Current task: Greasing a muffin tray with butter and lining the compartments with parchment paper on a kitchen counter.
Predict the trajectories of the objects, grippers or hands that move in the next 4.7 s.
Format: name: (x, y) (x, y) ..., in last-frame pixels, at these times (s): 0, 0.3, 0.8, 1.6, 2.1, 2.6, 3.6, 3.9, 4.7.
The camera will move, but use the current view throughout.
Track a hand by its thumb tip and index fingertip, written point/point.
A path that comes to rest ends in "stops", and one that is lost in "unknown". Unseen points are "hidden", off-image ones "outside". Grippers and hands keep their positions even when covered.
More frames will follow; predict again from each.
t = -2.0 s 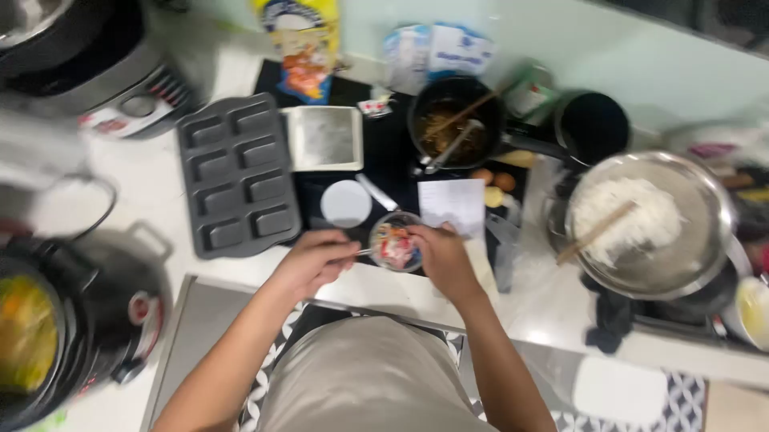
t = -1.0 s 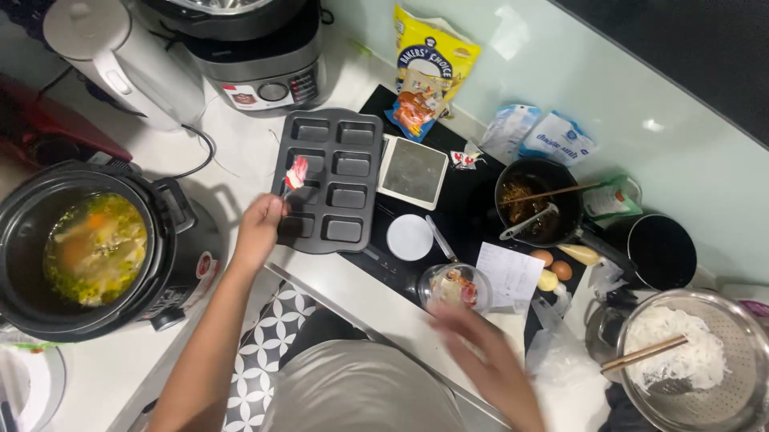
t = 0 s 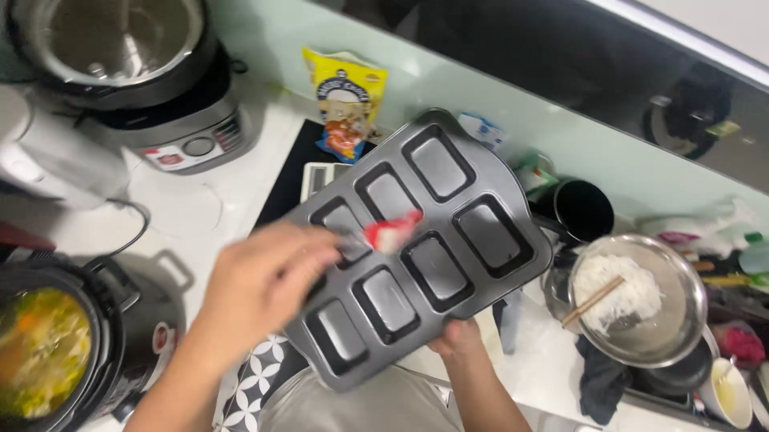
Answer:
gray eight-cavity baking tray: (411, 246) (435, 224) (427, 223) (447, 218) (453, 220) (442, 260) (364, 220) (310, 243) (267, 241)
red silicone pastry brush: (373, 238) (451, 260) (503, 268) (488, 284) (494, 253) (515, 259) (388, 256) (309, 263) (246, 264)
left hand: (327, 253)/(329, 244) (420, 324)/(431, 271) (498, 333)/(508, 298) (490, 307)/(488, 297) (476, 287)/(483, 270) (477, 326)/(504, 294) (389, 246)/(374, 253) (297, 231)/(292, 245) (206, 271)/(220, 271)
right hand: (449, 328)/(417, 245) (462, 336)/(441, 264) (482, 321)/(454, 258) (537, 325)/(482, 239) (551, 328)/(483, 242) (581, 253)/(501, 207) (440, 291)/(379, 233) (361, 273)/(326, 252) (320, 202)/(302, 212)

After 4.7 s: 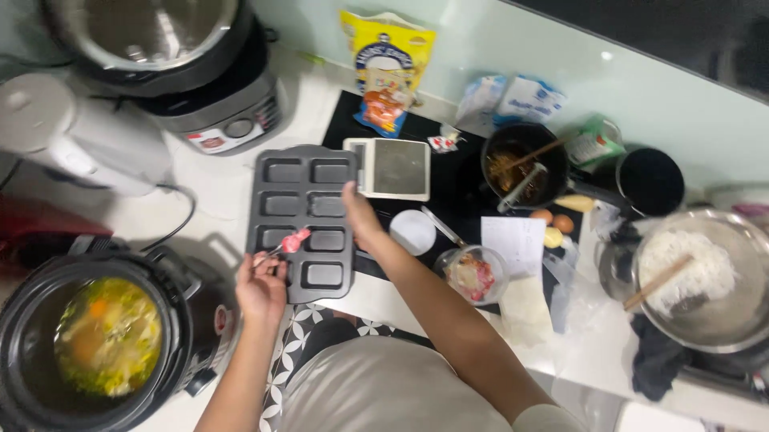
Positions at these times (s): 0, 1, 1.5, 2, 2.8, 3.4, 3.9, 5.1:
gray eight-cavity baking tray: (303, 223) (298, 215) (298, 215) (298, 215) (298, 215) (293, 223) (336, 221) (444, 187)
red silicone pastry brush: (284, 247) (486, 257) (477, 269) (481, 268) (462, 262) (277, 237) (271, 238) (404, 200)
clear plastic jar of wrapped butter: (470, 275) (495, 256) (497, 265) (496, 267) (488, 265) (473, 268) stops
left hand: (246, 256)/(260, 256) (489, 290)/(497, 275) (464, 256)/(465, 261) (465, 258)/(466, 259) (442, 249)/(449, 254) (235, 251)/(250, 250) (231, 256)/(249, 246) (392, 200)/(387, 202)
right hand: (354, 181)/(334, 192) (495, 268)/(484, 246) (503, 273)/(487, 250) (499, 276)/(489, 263) (494, 273)/(491, 268) (341, 262)/(346, 248) (391, 268)/(382, 244) (503, 273)/(502, 264)

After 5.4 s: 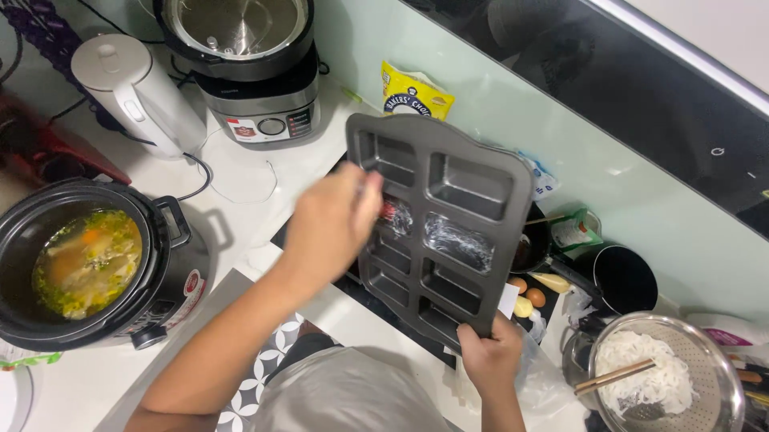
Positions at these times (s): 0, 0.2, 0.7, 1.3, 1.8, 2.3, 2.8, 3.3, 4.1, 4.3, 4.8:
gray eight-cavity baking tray: (430, 228) (441, 226) (449, 236) (446, 247) (432, 244) (434, 240) (381, 246) (318, 240) (297, 230) stops
red silicone pastry brush: (382, 206) (383, 209) (427, 218) (423, 228) (379, 225) (394, 207) (331, 229) (289, 239) (276, 225) (372, 259) (472, 301)
clear plastic jar of wrapped butter: (451, 315) (451, 315) (451, 315) (451, 315) (451, 315) (451, 315) (451, 315) (451, 315) (451, 315) (451, 315) (455, 300)
left hand: (378, 183)/(361, 194) (367, 184)/(359, 196) (394, 249)/(403, 223) (387, 278)/(411, 247) (390, 278)/(385, 262) (345, 198)/(358, 202) (304, 231)/(311, 219) (241, 242)/(258, 245) (231, 233)/(246, 235) (341, 257)/(348, 258) (470, 320)/(461, 317)
right hand: (468, 325)/(468, 316) (467, 325)/(468, 311) (476, 331)/(480, 301) (497, 340)/(493, 314) (490, 344)/(487, 315) (482, 340)/(481, 311) (433, 324)/(426, 292) (358, 283)/(351, 260) (406, 316)/(411, 300) (495, 322)/(497, 317) (477, 304)/(481, 306)

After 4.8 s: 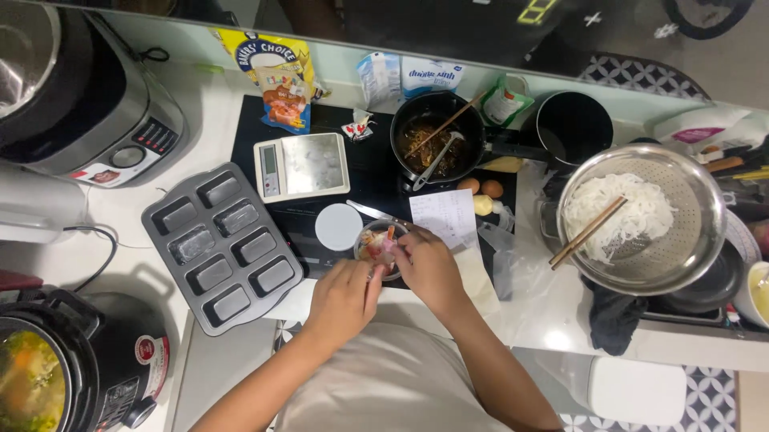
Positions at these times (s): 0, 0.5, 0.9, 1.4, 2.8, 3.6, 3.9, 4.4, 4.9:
gray eight-cavity baking tray: (222, 247) (222, 247) (222, 247) (222, 247) (222, 247) (260, 219) (309, 185) (351, 176) (338, 181)
red silicone pastry brush: (375, 254) (364, 268) (365, 269) (339, 259) (195, 290) (162, 310) (100, 280) (183, 278) (191, 284)
clear plastic jar of wrapped butter: (383, 247) (379, 253) (380, 258) (377, 262) (380, 252) stops
left hand: (380, 274)/(370, 276) (363, 282)/(356, 271) (369, 284)/(358, 282) (302, 256)/(316, 261) (142, 307)/(161, 302) (90, 333)/(113, 324) (72, 310)/(73, 300) (173, 299)/(152, 285) (166, 278)/(179, 281)
right hand: (393, 247)/(401, 246) (389, 257)/(390, 254) (396, 267)/(392, 268) (396, 265)/(395, 272) (479, 326)/(485, 327) (303, 269)/(288, 243) (332, 302)/(325, 239) (357, 311)/(351, 247) (376, 321)/(350, 252)

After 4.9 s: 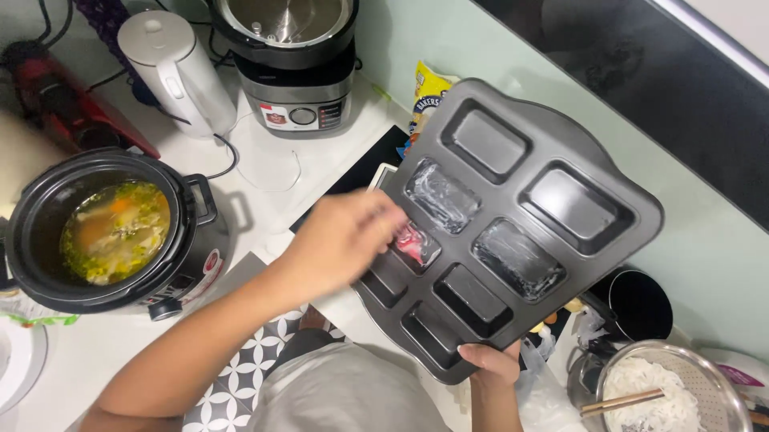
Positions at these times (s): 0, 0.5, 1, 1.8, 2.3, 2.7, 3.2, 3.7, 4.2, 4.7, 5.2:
gray eight-cavity baking tray: (490, 230) (485, 237) (480, 257) (471, 243) (430, 255) (404, 260) (337, 227) (311, 209) (314, 230) stops
red silicone pastry brush: (404, 238) (423, 242) (397, 242) (391, 252) (375, 225) (435, 255) (329, 218) (335, 238) (436, 292) outside outside
left hand: (397, 224)/(391, 230) (383, 253)/(399, 243) (375, 315)/(394, 280) (372, 204)/(369, 224) (352, 215)/(358, 215) (417, 270)/(418, 256) (292, 209)/(301, 209) (298, 236)/(313, 236) (432, 321)/(449, 317) outside outside
right hand: (474, 355)/(478, 287) (503, 351)/(494, 291) (526, 338)/(511, 287) (477, 358)/(477, 286) (475, 354)/(460, 289) (450, 358)/(428, 294) (380, 242)/(376, 229) (341, 243)/(341, 231) (416, 385)/(428, 381) outside outside

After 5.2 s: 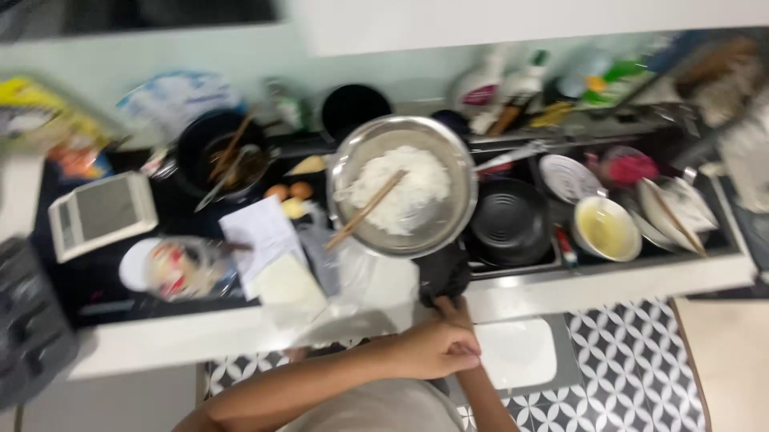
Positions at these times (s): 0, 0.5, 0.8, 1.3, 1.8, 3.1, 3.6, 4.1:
clear plastic jar of wrapped butter: (186, 269) (186, 269) (186, 269) (186, 269) (186, 269) (148, 325) (31, 379) outside
round white jar lid: (138, 264) (138, 264) (138, 264) (138, 264) (138, 264) (137, 311) outside outside
black kitchen cloth: (443, 275) (421, 299) (412, 294) (413, 307) (409, 290) hidden hidden hidden
left hand: (474, 354)/(473, 346) (394, 285)/(402, 299) (392, 290)/(392, 278) (411, 312)/(406, 287) (174, 341)/(167, 331) (139, 343)/(71, 308) outside unknown
right hand: (436, 316)/(435, 297) (437, 330)/(438, 319) (429, 308)/(434, 296) (418, 308)/(414, 283) (424, 297)/(408, 282) (122, 373)/(104, 298) unknown

